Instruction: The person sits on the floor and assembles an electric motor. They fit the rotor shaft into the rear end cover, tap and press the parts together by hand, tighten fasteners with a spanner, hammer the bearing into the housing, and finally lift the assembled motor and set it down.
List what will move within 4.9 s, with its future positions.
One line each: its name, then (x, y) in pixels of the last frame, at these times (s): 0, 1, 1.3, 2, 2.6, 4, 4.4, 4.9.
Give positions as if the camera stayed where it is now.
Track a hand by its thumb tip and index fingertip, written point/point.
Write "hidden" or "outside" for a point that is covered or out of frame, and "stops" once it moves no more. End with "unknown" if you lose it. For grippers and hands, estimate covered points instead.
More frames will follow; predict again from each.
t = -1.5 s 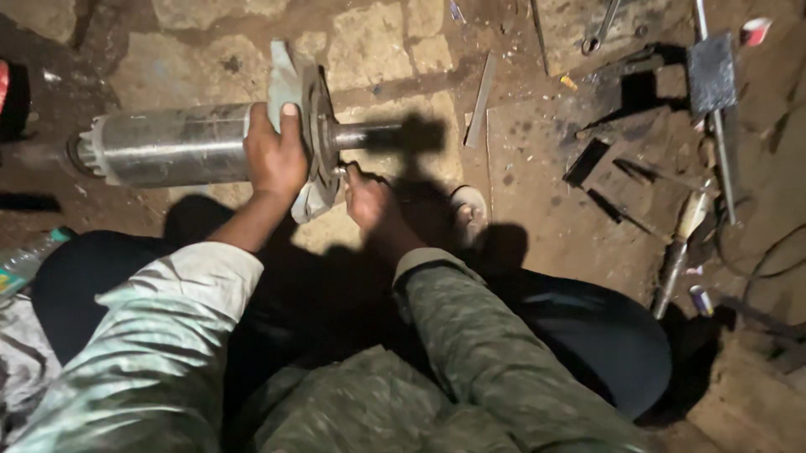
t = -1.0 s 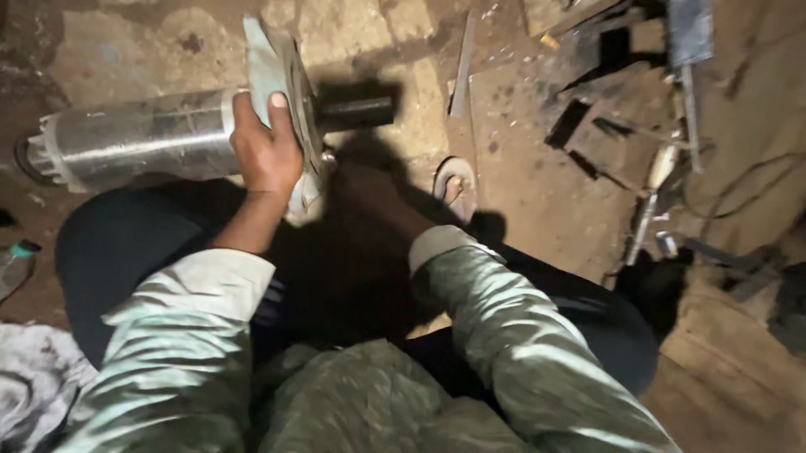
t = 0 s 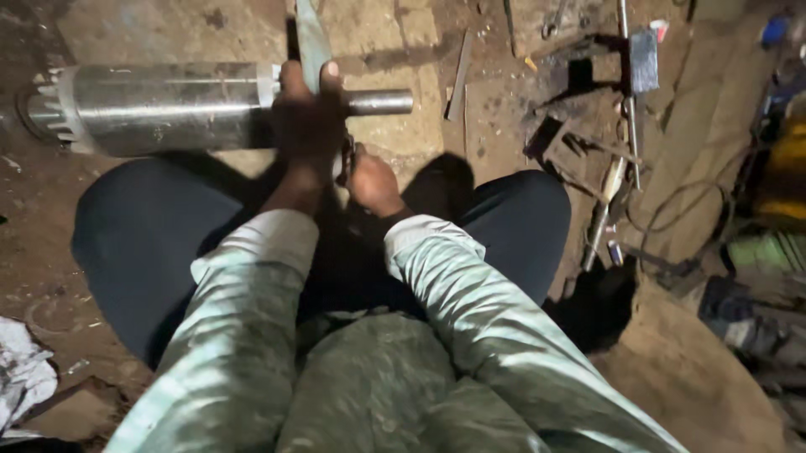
offset ring spanner: (349, 164) (329, 194) hidden hidden (331, 164) hidden (364, 153) (344, 137)
left hand: (332, 68)/(312, 73) (286, 58)/(263, 67) (288, 60)/(267, 73) (297, 64)/(275, 75) (306, 59)/(286, 69) (299, 66)/(280, 77) (297, 62)/(280, 74) (292, 63)/(275, 77)
right hand: (340, 156)/(350, 141) (322, 175)/(313, 155) (342, 162)/(341, 134) (325, 153)/(329, 154) (320, 164)/(314, 153) (347, 196)/(334, 174) (352, 142)/(344, 130) (334, 165)/(331, 154)

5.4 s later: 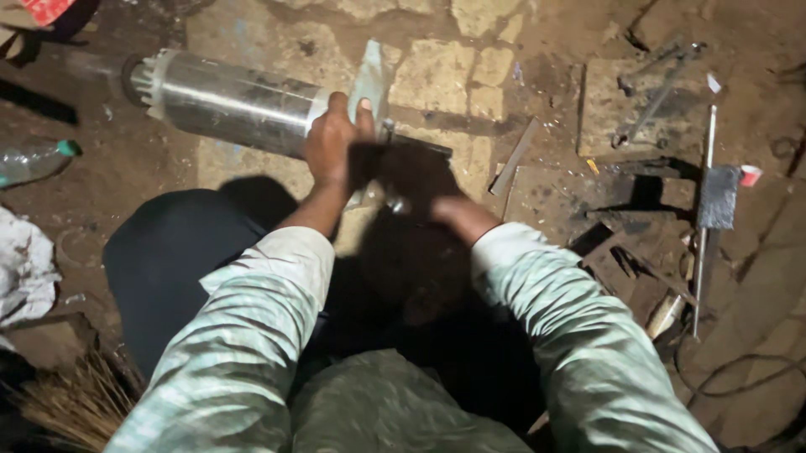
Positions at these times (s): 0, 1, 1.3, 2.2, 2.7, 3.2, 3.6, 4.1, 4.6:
offset ring spanner: (392, 170) (400, 177) (392, 179) (417, 68) (408, 177) (399, 177) (428, 80) (405, 177) (383, 185)
right hand: (388, 190)/(392, 184) (390, 160)/(394, 170) (385, 184)/(390, 174) (410, 60)/(401, 70) (397, 183)/(388, 163) (382, 174)/(377, 154) (432, 49)/(422, 70) (394, 183)/(395, 172) (386, 188)/(377, 174)

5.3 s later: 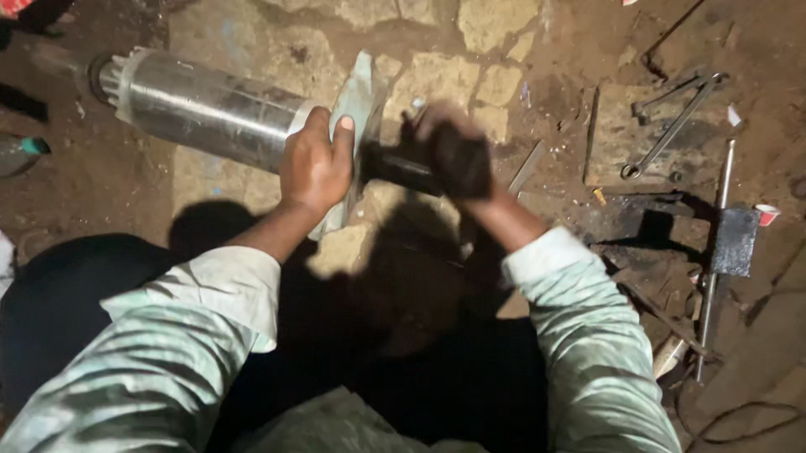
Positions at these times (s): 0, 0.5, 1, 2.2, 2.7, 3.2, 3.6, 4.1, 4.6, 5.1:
offset ring spanner: (441, 182) (377, 203) (417, 78) (377, 199) (460, 73) (370, 210) (366, 207) (401, 69) (416, 171) (369, 201)
right hand: (450, 129)/(430, 136) (377, 209)/(365, 190) (398, 114)/(390, 106) (376, 208)/(368, 190) (430, 101)/(427, 111) (362, 212)/(357, 190) (360, 203)/(356, 192) (387, 71)/(387, 73) (407, 180)/(403, 159) (367, 219)/(358, 214)

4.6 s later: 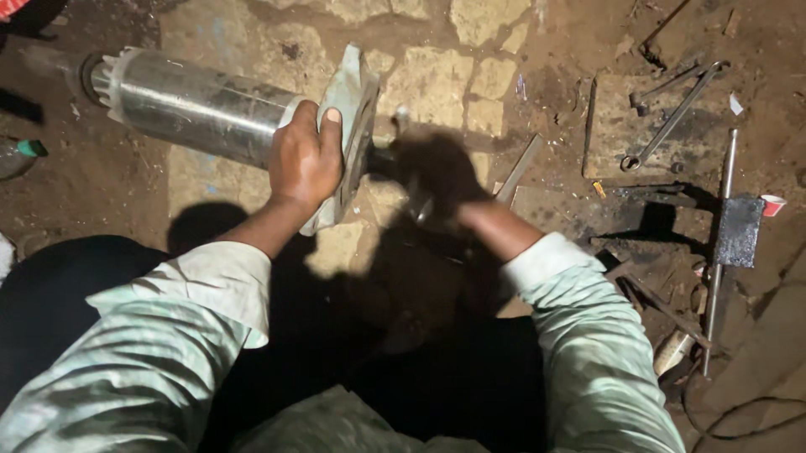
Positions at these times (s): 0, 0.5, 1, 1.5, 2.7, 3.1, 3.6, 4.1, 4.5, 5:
steel motor rotor with grey-green end cover: (242, 121) (240, 120) (243, 117) (241, 119) (235, 63) (247, 66) (244, 92) (241, 128) (248, 113) (237, 102)
offset ring spanner: (411, 166) (363, 197) (357, 199) (362, 171) (428, 258) (430, 210) (486, 133) (453, 111) (423, 135) (446, 138)
left hand: (334, 112)/(321, 121) (328, 107)/(317, 117) (325, 111)/(319, 120) (325, 119)/(317, 126) outside outside (334, 7)/(314, 24) (268, 189)/(257, 192) (346, 89)/(304, 72) (360, 41)/(333, 25)
right hand: (402, 176)/(398, 154) (362, 216)/(353, 211) (346, 219)/(365, 205) (353, 174)/(358, 157) (399, 286)/(401, 220) (424, 241)/(414, 211) (479, 173)/(476, 158) (448, 142)/(460, 104) (441, 157)/(440, 129) (455, 179)/(444, 147)

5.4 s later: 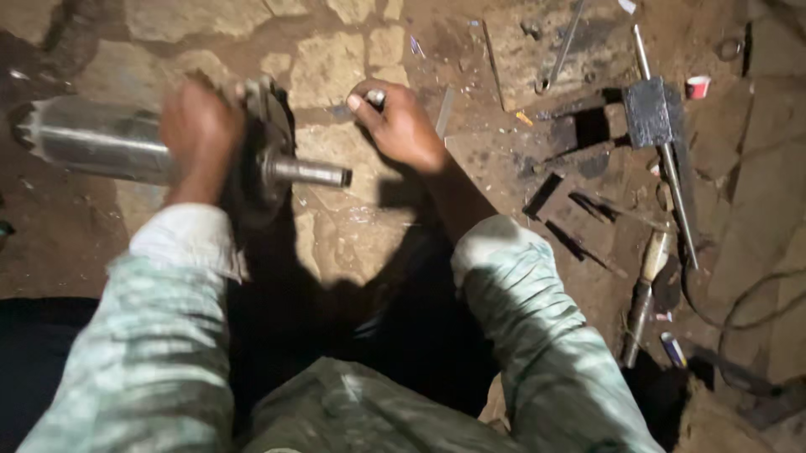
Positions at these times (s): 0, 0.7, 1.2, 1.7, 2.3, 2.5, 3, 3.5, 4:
steel motor rotor with grey-green end cover: (161, 148) (161, 169) (156, 172) (158, 172) (157, 171) (161, 171) (166, 175) (164, 178) (156, 171)
offset ring spanner: (374, 101) (311, 143) (297, 147) (291, 152) (296, 148) (296, 121) (316, 134) (323, 137) (329, 129)
left hand: (238, 88)/(212, 91) (217, 175)/(200, 179) (222, 172)/(206, 173) (224, 171)/(208, 173) (224, 175)/(208, 173) (228, 173)/(209, 174) (221, 175)/(204, 174) (222, 177)/(205, 179) (228, 162)/(214, 168)
right hand: (348, 101)/(351, 106) (296, 120)/(301, 152) (286, 129)/(293, 159) (281, 136)/(290, 165) (281, 148)/(290, 157) (289, 110)/(290, 129) (314, 101)/(308, 121) (321, 105)/(315, 120) (323, 83)/(319, 104)

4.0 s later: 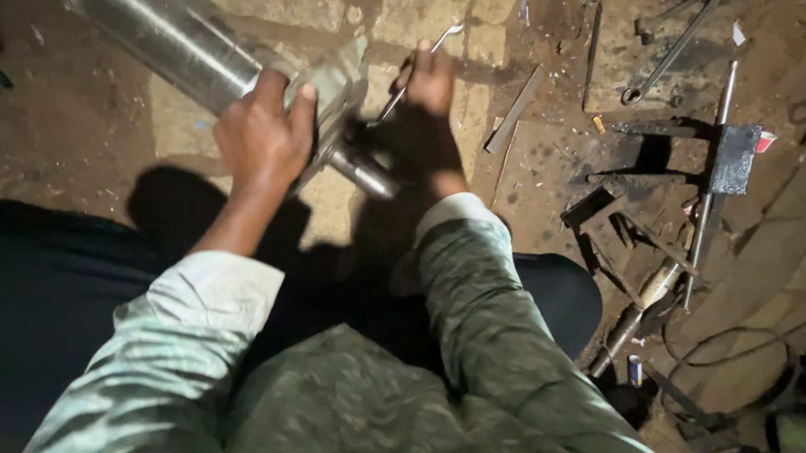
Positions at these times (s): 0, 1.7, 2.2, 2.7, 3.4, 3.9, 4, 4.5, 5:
steel motor rotor with grey-green end cover: (227, 69) hidden hidden (262, 43) (242, 49) (218, 38) (213, 36) (219, 31) (215, 29)
offset ring spanner: (413, 76) (445, 77) (437, 104) (433, 98) hidden hidden hidden hidden hidden
right hand: (425, 21)/(411, 43) (449, 67)/(441, 77) (409, 103)/(406, 113) (425, 92)/(420, 104) (352, 173)/(351, 165) (362, 187)/(362, 184) (363, 184)/(363, 181) (378, 94)/(373, 79) (377, 108)/(374, 82)

